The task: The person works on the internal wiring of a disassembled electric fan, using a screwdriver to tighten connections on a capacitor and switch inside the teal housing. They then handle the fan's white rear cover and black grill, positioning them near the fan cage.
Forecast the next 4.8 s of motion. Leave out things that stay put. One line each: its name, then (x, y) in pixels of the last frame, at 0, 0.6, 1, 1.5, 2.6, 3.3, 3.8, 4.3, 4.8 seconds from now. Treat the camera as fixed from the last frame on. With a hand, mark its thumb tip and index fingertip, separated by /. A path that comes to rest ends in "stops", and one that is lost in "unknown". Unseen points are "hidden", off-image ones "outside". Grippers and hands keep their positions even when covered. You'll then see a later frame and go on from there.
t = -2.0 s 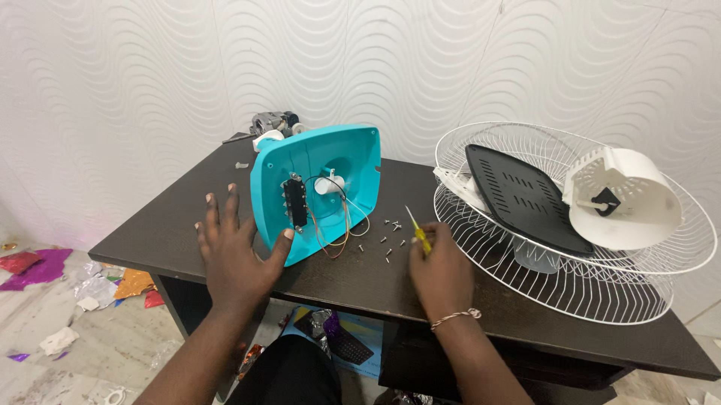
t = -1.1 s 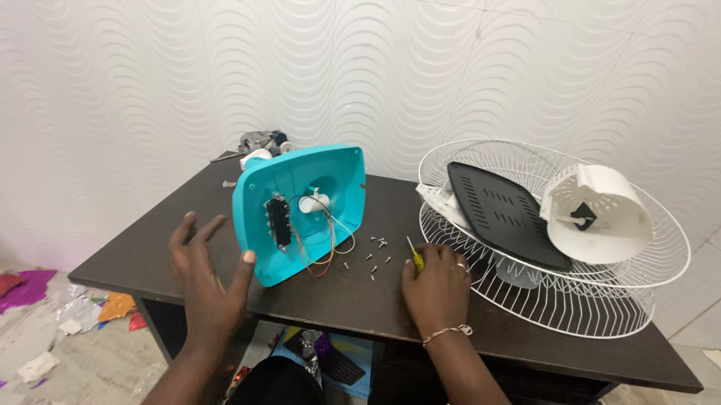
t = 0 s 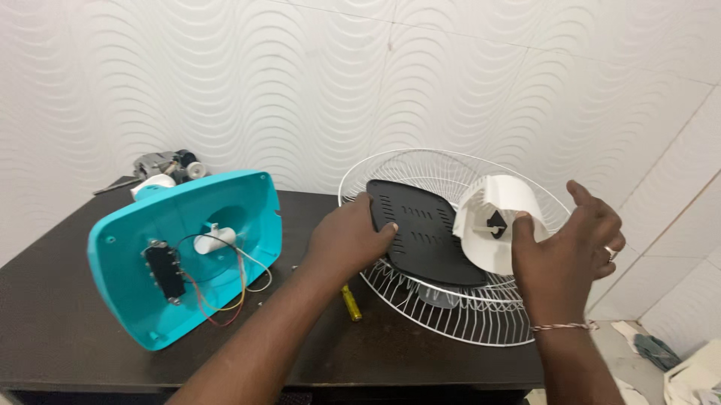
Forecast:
white plastic motor cover: (499, 223) (488, 203) (485, 187) (481, 177) (505, 168) (517, 157) (497, 179) (461, 182) (451, 186)
black vented base plate: (421, 232) (423, 230) (403, 225) (380, 217) (392, 218) (394, 216) (381, 210) stops
left hand: (394, 229)/(367, 211) (394, 229)/(369, 210) (358, 202)/(345, 191) (337, 190)/(325, 185) (346, 201)/(330, 197) (344, 198)/(327, 183) (485, 247)/(497, 226) (481, 238)/(475, 217) (474, 226)/(464, 215)
right hand: (523, 226)/(573, 193) (527, 223)/(530, 191) (522, 217)/(524, 180) (519, 211)/(522, 179) (531, 214)/(504, 176) (532, 206)/(501, 176) (532, 211)/(542, 165) (504, 223)/(498, 176) (493, 218)/(491, 174)

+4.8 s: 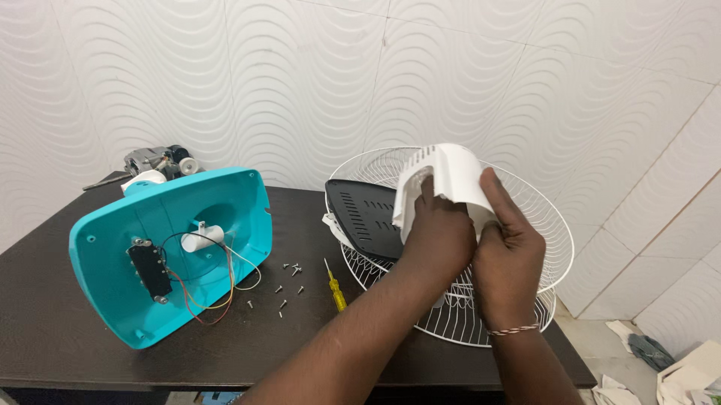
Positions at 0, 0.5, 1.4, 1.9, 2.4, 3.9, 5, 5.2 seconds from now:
white plastic motor cover: (444, 189) (432, 199) (420, 216) (415, 208) (429, 220) (442, 219) stops
left hand: (467, 230)/(457, 218) (448, 239)/(450, 232) (455, 235)/(448, 205) (455, 222)/(445, 190) (452, 217)/(451, 192) (461, 237)/(445, 214) (433, 215)/(439, 210) (436, 210)/(435, 207)
right hand: (486, 223)/(485, 177) (479, 226)/(471, 178) (464, 233)/(440, 199) (459, 237)/(439, 194) (450, 239)/(498, 182) (488, 235)/(497, 200) (487, 226)/(484, 214) (489, 219)/(484, 209)

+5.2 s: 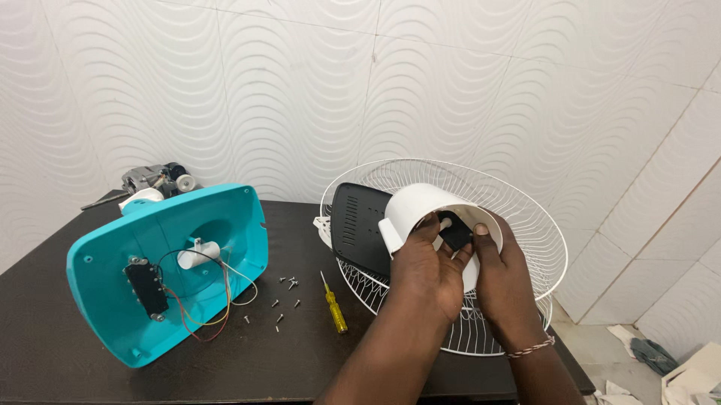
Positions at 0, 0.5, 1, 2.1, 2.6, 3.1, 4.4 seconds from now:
left hand: (430, 215)/(428, 212) (426, 223)/(427, 230) (437, 213)/(450, 219) (450, 245)/(447, 240) (470, 224)/(450, 221) (416, 240)/(430, 232) (429, 216)/(431, 211)
right hand: (481, 223)/(477, 213) (475, 224)/(470, 218) (477, 232)/(475, 218) (477, 234)/(476, 201) (475, 238)/(473, 209) (476, 238)/(470, 206) (476, 246)/(469, 211)

